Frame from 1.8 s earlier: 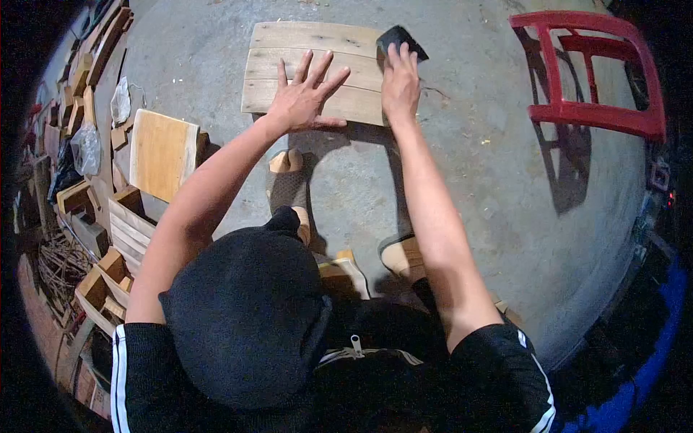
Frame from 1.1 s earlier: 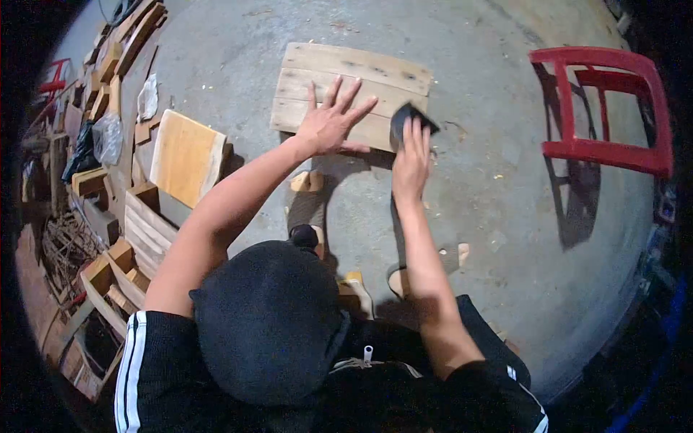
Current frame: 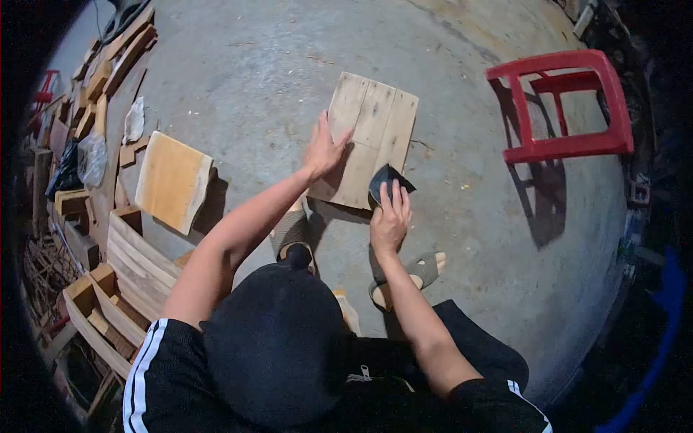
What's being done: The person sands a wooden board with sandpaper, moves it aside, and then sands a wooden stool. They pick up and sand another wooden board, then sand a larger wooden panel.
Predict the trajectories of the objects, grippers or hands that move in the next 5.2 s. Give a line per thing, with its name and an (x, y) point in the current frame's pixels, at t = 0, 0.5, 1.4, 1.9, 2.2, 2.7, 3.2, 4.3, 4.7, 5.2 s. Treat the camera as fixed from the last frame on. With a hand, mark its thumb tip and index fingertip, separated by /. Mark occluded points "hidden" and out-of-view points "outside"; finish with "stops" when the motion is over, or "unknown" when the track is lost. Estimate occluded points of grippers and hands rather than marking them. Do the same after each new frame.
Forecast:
small pale wooden stool with plank top: (365, 142) (369, 140) (346, 127) (317, 110) stops
dark folded sandpaper sheet: (390, 185) (408, 118) (409, 100) (387, 90) (377, 142) (381, 125) (390, 103) (390, 94) (388, 92) (382, 88)
left hand: (352, 131)/(322, 107) (359, 152)/(324, 110) (338, 106)/(328, 82) (341, 123)/(343, 94) stops
right hand: (383, 207)/(386, 184) (396, 137)/(403, 112) (409, 105)/(409, 101) (376, 109)/(383, 88) (365, 165)/(373, 142) (371, 145)/(378, 125) (380, 116)/(389, 100) (377, 107)/(387, 90) (377, 104)/(387, 88) (374, 109)/(379, 86)

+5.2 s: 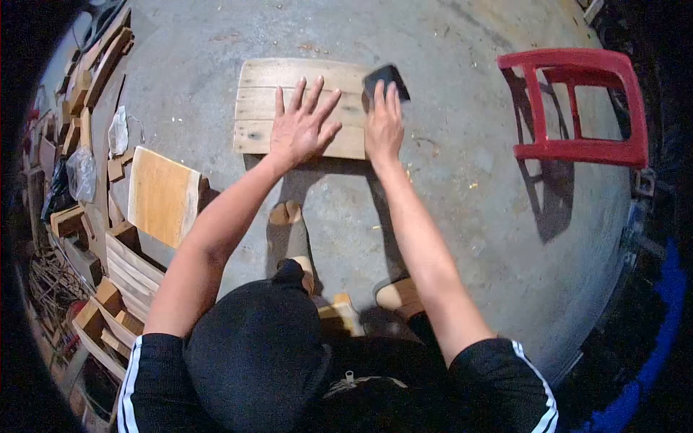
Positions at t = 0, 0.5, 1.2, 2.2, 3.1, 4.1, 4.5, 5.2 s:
dark folded sandpaper sheet: (386, 84) (378, 64) (392, 62) (385, 57) (383, 56) (385, 58) stops
right hand: (376, 108)/(381, 82) (371, 89)/(374, 65) (391, 74)/(390, 61) (385, 70)/(383, 61) (384, 73)/(383, 65) (386, 77)/(381, 67) (389, 74)/(389, 66) (389, 77)/(388, 67)

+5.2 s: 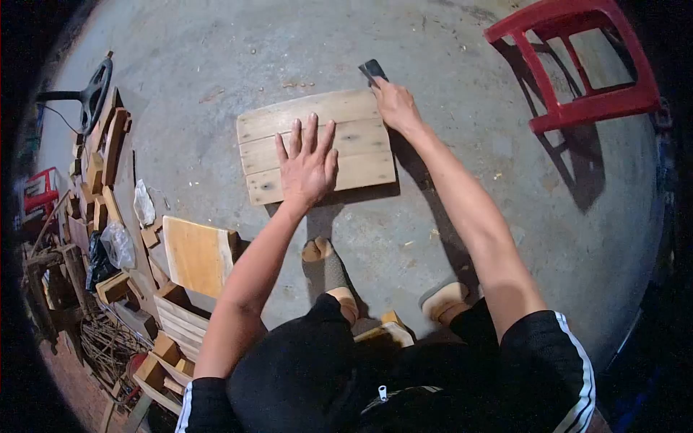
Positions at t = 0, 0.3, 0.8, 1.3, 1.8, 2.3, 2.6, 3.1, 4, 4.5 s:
small pale wooden stool with plank top: (315, 144) (315, 144) (315, 144) (315, 144) (315, 144) (315, 144) (315, 144) (317, 147) (333, 143) (342, 162)
dark folded sandpaper sheet: (374, 74) (372, 75) (377, 82) (389, 89) (370, 72) (370, 78) (384, 90) (410, 191) (383, 152) (373, 124)
right hand: (378, 92)/(375, 81) (377, 93)/(375, 81) (378, 103)/(376, 89) (385, 109)/(384, 92) (375, 87)/(372, 76) (375, 96)/(376, 94) (383, 115)/(380, 101) (393, 205)/(398, 205) (379, 163)/(376, 168) (371, 144)/(376, 125)

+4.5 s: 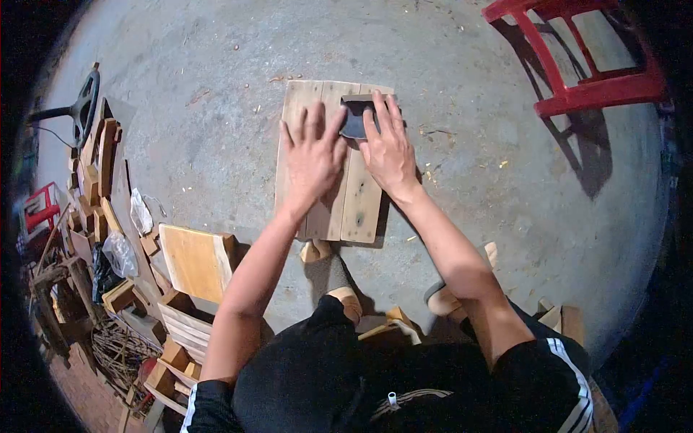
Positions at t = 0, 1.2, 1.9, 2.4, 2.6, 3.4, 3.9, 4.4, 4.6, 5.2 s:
dark folded sandpaper sheet: (366, 116) (386, 76) (392, 78) (394, 89) (393, 84) (391, 78) (394, 89) (397, 79) (390, 81) (380, 80)
right hand: (364, 138)/(369, 117) (391, 91)/(393, 82) (387, 97)/(385, 76) (387, 113)/(387, 87) (387, 107)/(386, 84) (385, 102)/(382, 78) (388, 109)/(388, 85) (389, 95)/(387, 76) (387, 94)/(380, 78) (373, 100)/(380, 95)

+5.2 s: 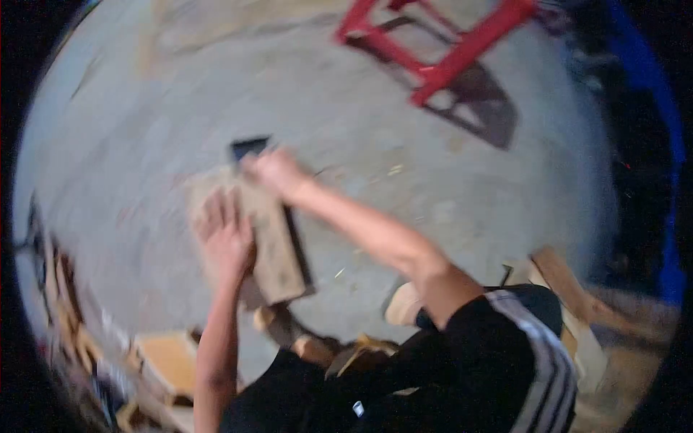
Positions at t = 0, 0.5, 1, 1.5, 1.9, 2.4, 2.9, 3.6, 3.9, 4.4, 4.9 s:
dark folded sandpaper sheet: (250, 153) (261, 147) (262, 148) (266, 158) (266, 146) (265, 152) (263, 144) (257, 147) (261, 152) (265, 144) (271, 176)
right hand: (250, 173)/(256, 166) (258, 165)/(259, 157) (266, 167)/(265, 159) (268, 178)/(265, 157) (269, 169)/(270, 156) (270, 176)/(272, 157) (265, 170)/(266, 150) (260, 166)/(262, 149) (263, 170)/(267, 148) (260, 163)/(263, 156) (277, 199)/(272, 179)

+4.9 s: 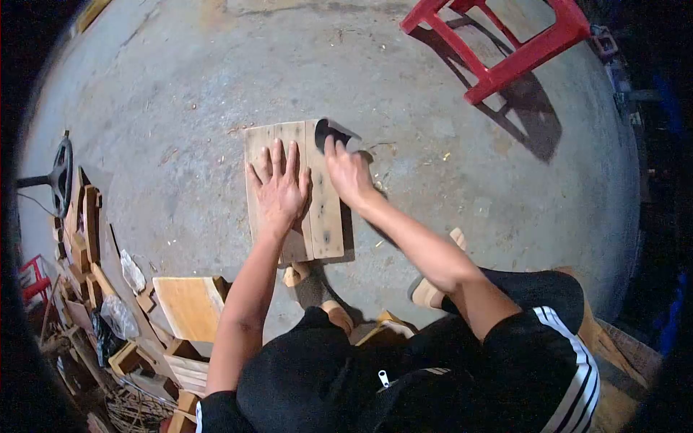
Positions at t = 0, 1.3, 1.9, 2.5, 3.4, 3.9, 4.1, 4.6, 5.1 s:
small pale wooden stool with plank top: (295, 192) (295, 192) (322, 186) stops
dark folded sandpaper sheet: (336, 136) (424, 176) (386, 131) (394, 147) (402, 159) (393, 155) (393, 152) (373, 191) (315, 226)
left hand: (306, 171)/(292, 143) (356, 225)/(368, 222) (276, 151)/(244, 145) (354, 190)/(347, 155) (351, 189)/(344, 155) (351, 190)/(344, 155) (352, 191)/(345, 156) (349, 192)/(343, 157) (302, 265)/(297, 236)
right hand: (337, 158)/(335, 140) (433, 180)/(430, 173) (384, 142)/(385, 133) (399, 161)/(401, 150) (397, 172)/(399, 162) (393, 173)/(392, 154) (393, 175)/(392, 155) (374, 210)/(373, 196) (341, 249)/(329, 239)

